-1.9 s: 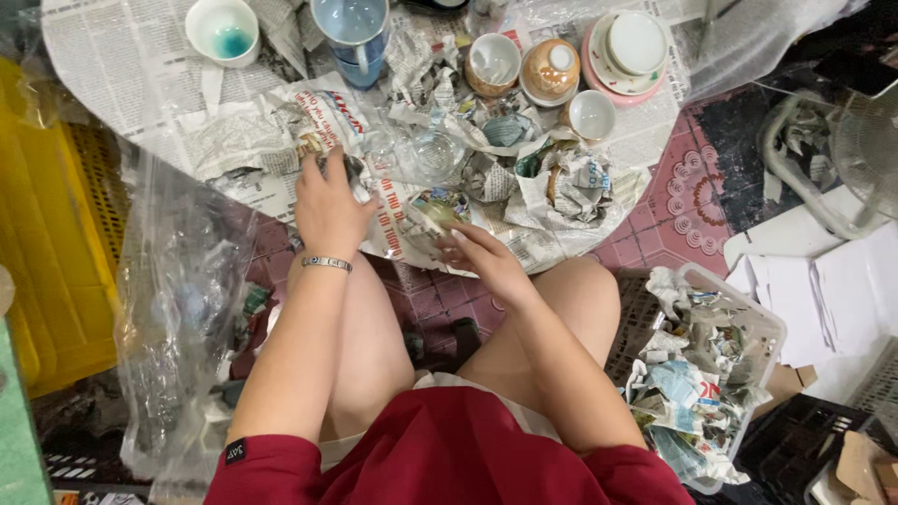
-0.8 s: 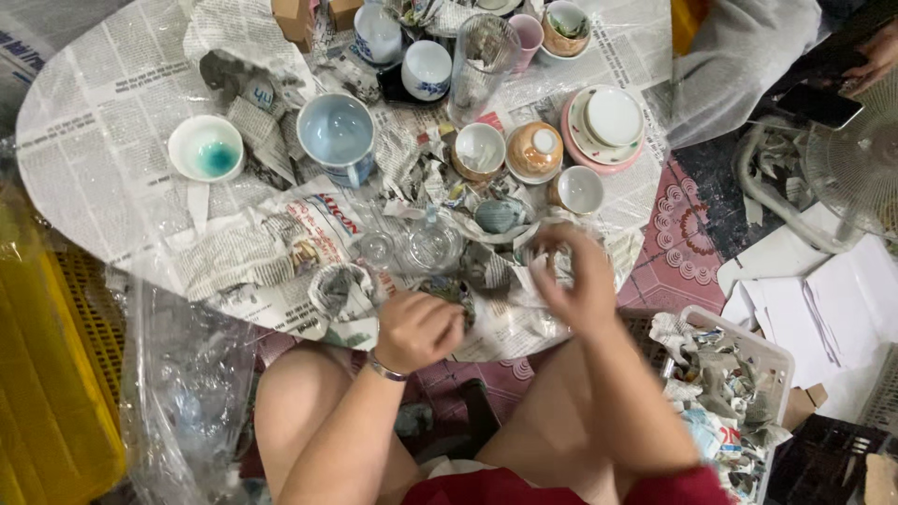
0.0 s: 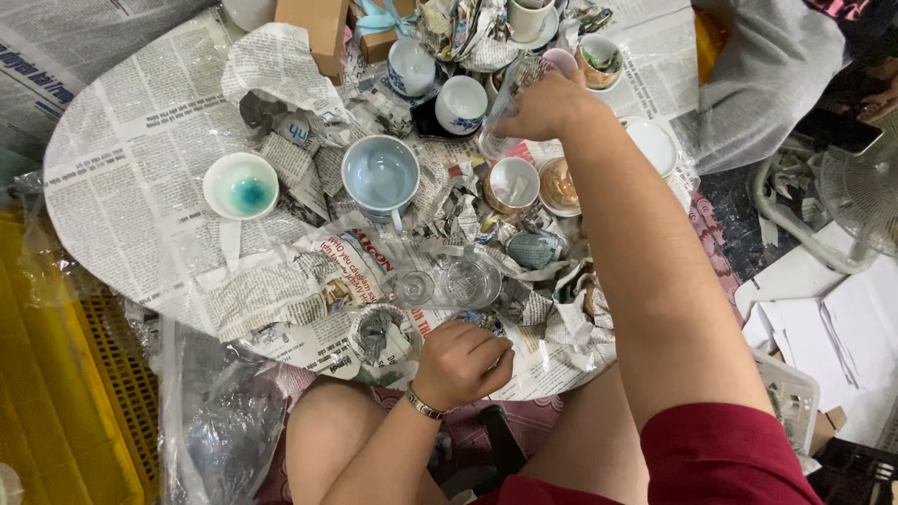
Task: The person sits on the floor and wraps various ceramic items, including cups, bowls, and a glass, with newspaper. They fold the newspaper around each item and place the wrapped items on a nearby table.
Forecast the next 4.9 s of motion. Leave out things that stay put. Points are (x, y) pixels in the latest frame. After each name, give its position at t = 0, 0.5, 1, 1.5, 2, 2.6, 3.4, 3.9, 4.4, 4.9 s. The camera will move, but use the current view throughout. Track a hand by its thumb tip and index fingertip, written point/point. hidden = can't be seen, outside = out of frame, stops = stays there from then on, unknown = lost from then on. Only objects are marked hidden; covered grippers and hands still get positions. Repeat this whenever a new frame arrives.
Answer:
newspaper sheet with blue panel: (522, 79) (570, 177) (546, 322) (535, 322) (513, 335) (526, 325) (514, 340) (523, 335) (524, 298) (590, 284)
left hand: (508, 346)/(504, 345) (516, 331)/(506, 305) (541, 346)/(529, 311) (531, 355)/(525, 297) (477, 309)/(494, 303) (521, 343)/(500, 284) (488, 333)/(482, 301) (507, 325)/(484, 300) (511, 353)/(507, 317) (444, 322)/(444, 304)
right hand: (495, 132)/(524, 120) (586, 228)/(602, 177) (559, 333)/(584, 294) (553, 300)/(554, 304) (551, 338)/(541, 288) (555, 347)/(552, 267) (586, 282)/(575, 283) (541, 351)/(548, 285) (566, 296)/(554, 301) (690, 266)/(670, 266)

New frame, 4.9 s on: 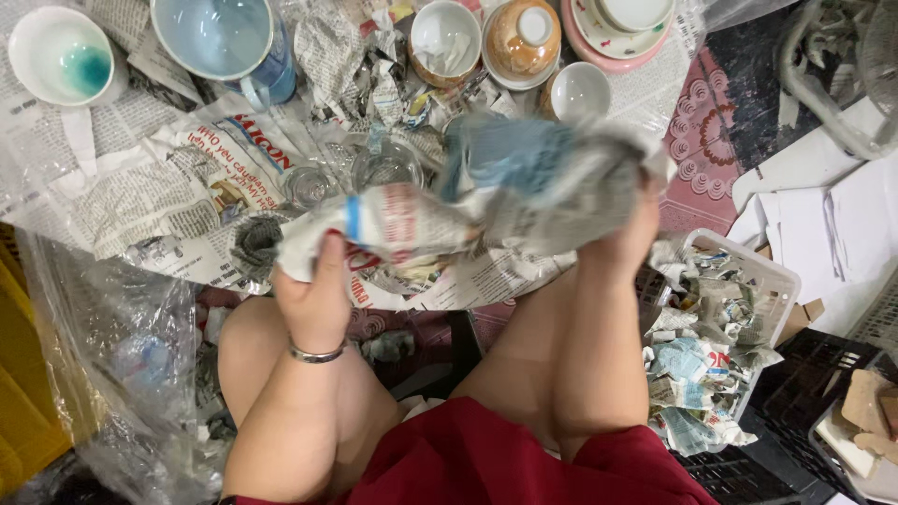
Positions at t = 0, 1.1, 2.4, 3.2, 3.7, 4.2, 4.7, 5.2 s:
newspaper sheet with blue panel: (512, 189) (445, 373) (415, 334) (342, 299) (212, 268) (241, 267) (318, 306) (357, 452)
torn newspaper piece with red lettering: (358, 227) (278, 381) (82, 286) (178, 180) (161, 189) stops
left hand: (337, 240)/(336, 219) (428, 302)/(416, 254) (117, 257)/(57, 256) (252, 217)/(186, 171) (252, 214)/(188, 178) (246, 214)/(205, 193) (155, 284)/(156, 262) outside/(300, 485)
right hand: (633, 164)/(613, 165) (493, 326)/(478, 317) (410, 276)/(405, 231) (337, 184)/(318, 170) (235, 160)/(250, 151) (261, 168)/(283, 161) (329, 264)/(317, 222) (377, 323)/(365, 270)

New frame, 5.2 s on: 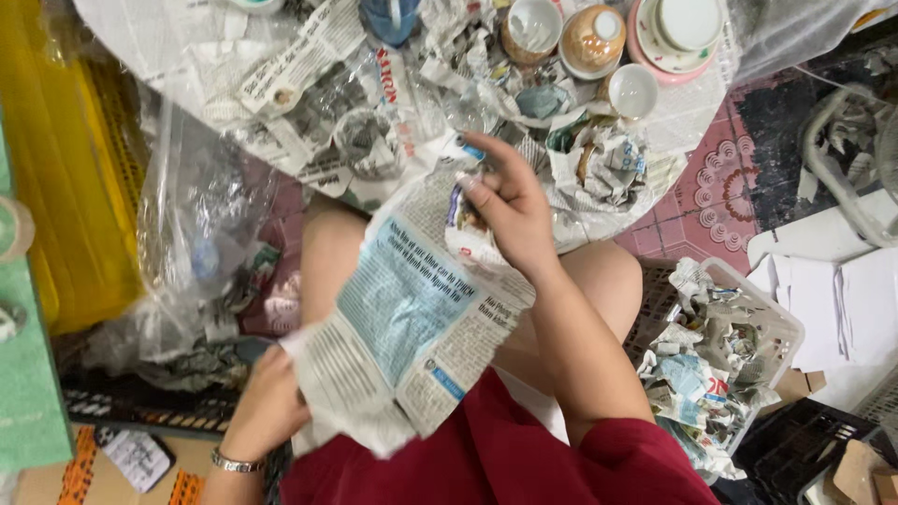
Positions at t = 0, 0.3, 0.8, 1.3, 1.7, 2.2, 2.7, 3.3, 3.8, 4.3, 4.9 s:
clear drinking glass: (460, 112) (460, 112) (460, 112) (463, 121) (519, 120) (530, 142) (392, 336) (404, 323) (404, 341) (397, 358) (393, 323)
newspaper sheet with blue panel: (410, 302) (422, 323) (430, 319) (298, 316) (324, 292) (383, 266) (373, 270) (351, 279) (359, 299) (358, 316) (365, 303)
left hand: (338, 399)/(326, 353) (335, 420)/(339, 405) (313, 313)/(299, 265) (332, 279)/(320, 254) (356, 295)/(343, 269) (401, 309)/(408, 272) (423, 333)/(401, 270) (417, 365)/(385, 278) (387, 389)/(362, 305) (386, 387)/(366, 329) (373, 379)/(355, 294)
right hand: (465, 189)/(471, 140) (484, 209)/(488, 162) (413, 235)/(398, 196) (463, 150)/(470, 132) (555, 130)/(551, 120) (569, 175)/(557, 166) (425, 352)/(416, 346) (435, 340)/(424, 332) (433, 358)/(416, 351) (430, 389)/(413, 336) (426, 323)/(423, 317)

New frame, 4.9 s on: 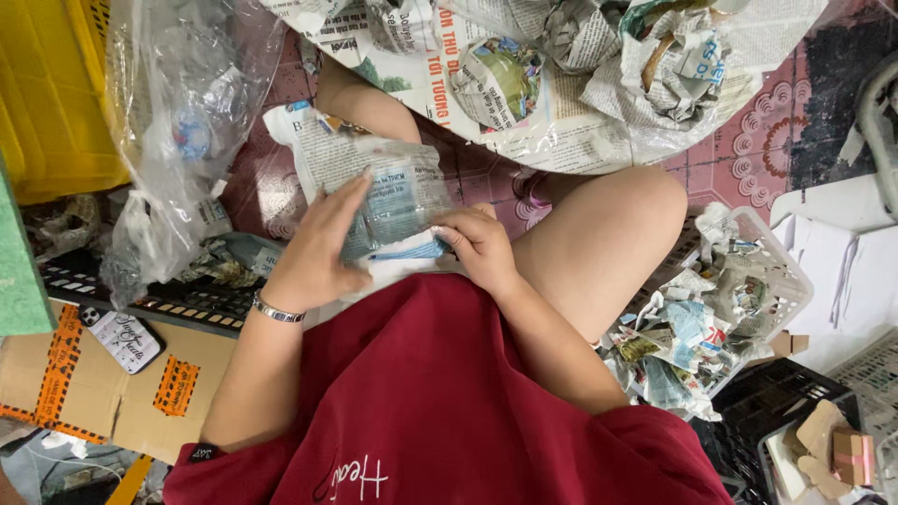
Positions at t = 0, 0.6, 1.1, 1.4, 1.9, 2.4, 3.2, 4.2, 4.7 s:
clear drinking glass: (404, 224) (410, 219) (400, 236) (390, 225) (400, 219) (409, 224) (395, 196) (439, 230) (448, 231)
newspaper sheet with blue panel: (376, 196) (380, 188) (378, 210) (379, 200) (379, 195) (402, 220) (387, 196) (437, 237) (448, 226)
left hand: (378, 278)/(369, 180) (379, 216)/(380, 198) (358, 218)/(365, 203) (336, 204)/(332, 183) (404, 228)/(421, 189) (405, 273)/(401, 207) (398, 237)/(409, 181) (461, 284)/(447, 197) (481, 263)/(436, 190)
right hand: (439, 231)/(436, 225) (464, 205)/(448, 197) (439, 248)/(438, 241) (447, 214)/(436, 221) (450, 210)/(438, 213) (453, 227)/(456, 195) (421, 225)/(414, 174) (475, 277)/(509, 234) (456, 262)/(476, 236)

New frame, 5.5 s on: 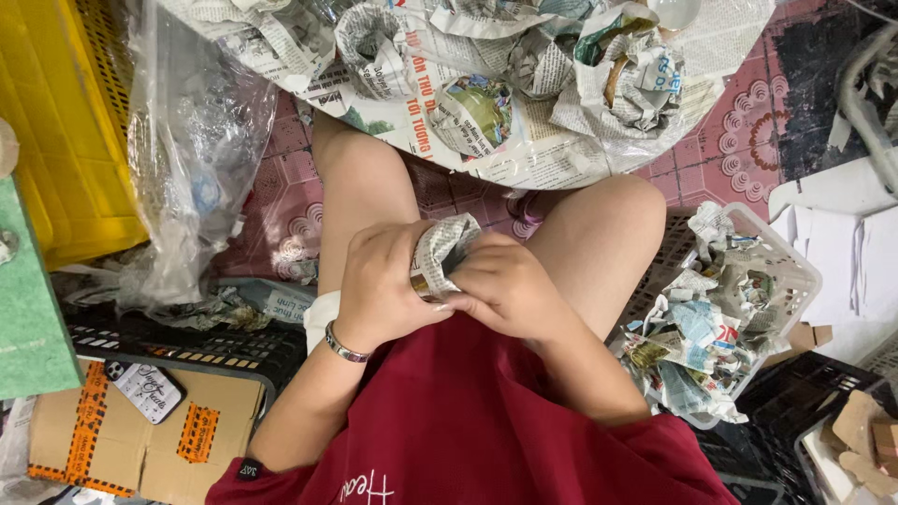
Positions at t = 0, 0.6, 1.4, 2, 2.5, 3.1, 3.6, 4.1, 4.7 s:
clear drinking glass: (428, 262) (434, 247) (443, 262) (453, 269) (447, 232) (455, 222) (400, 259) stops
newspaper sheet with blue panel: (438, 257) (441, 243) (453, 260) (456, 271) (447, 229) (449, 210) (400, 254) (405, 254) (403, 263)
left hand: (462, 294)/(432, 227) (439, 261)/(432, 211) (460, 277)/(446, 225) (457, 311)/(447, 235) (455, 271)/(436, 200) (401, 244)/(448, 203) (416, 279)/(382, 227) (423, 288)/(376, 233) (423, 283)/(404, 242)
right hand: (445, 305)/(453, 285) (460, 253)/(477, 220) (451, 299)/(457, 269) (464, 338)/(465, 233) (471, 251)/(492, 209) (440, 264)/(474, 290) (398, 311)/(439, 205) (401, 251)/(410, 206) (399, 265)/(396, 210)

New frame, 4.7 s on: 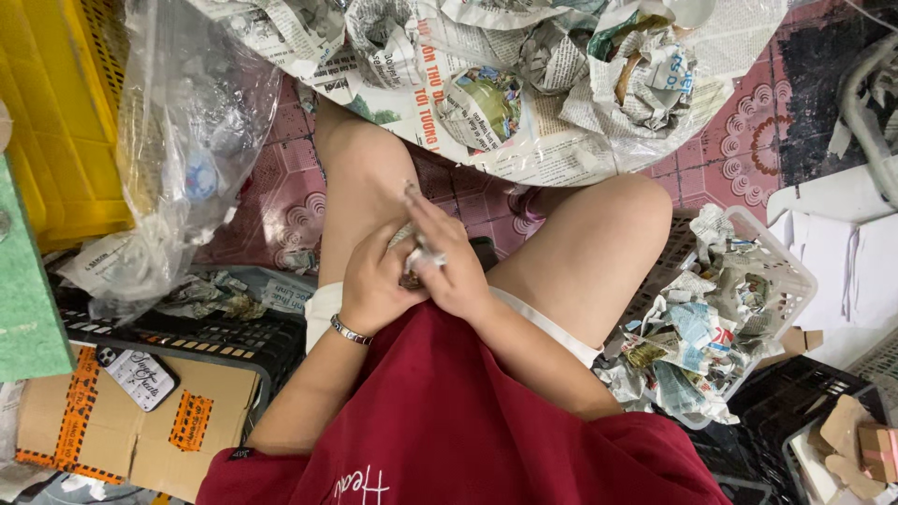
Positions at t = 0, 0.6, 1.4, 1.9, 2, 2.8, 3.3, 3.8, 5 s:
clear drinking glass: (413, 258) (409, 262) (411, 241) (428, 203) (419, 166) (409, 2) (391, 6) outside outside
newspaper sheet with blue panel: (414, 255) (408, 260) (411, 241) (430, 202) (421, 166) outside (391, 6) outside outside
left hand: (431, 277)/(416, 234) (439, 275)/(400, 220) (437, 268)/(380, 199) (453, 232)/(421, 159) (434, 195)/(411, 118) (421, 44)/outside (410, 77)/outside (428, 102)/(368, 38) (428, 107)/(402, 55)
right hand: (411, 257)/(409, 201) (410, 257)/(399, 212) (416, 230)/(416, 186) (462, 154)/(430, 157) (448, 115)/(426, 127) (446, 102)/(460, 46) (386, 78)/outside (483, 24)/outside (439, 49)/outside

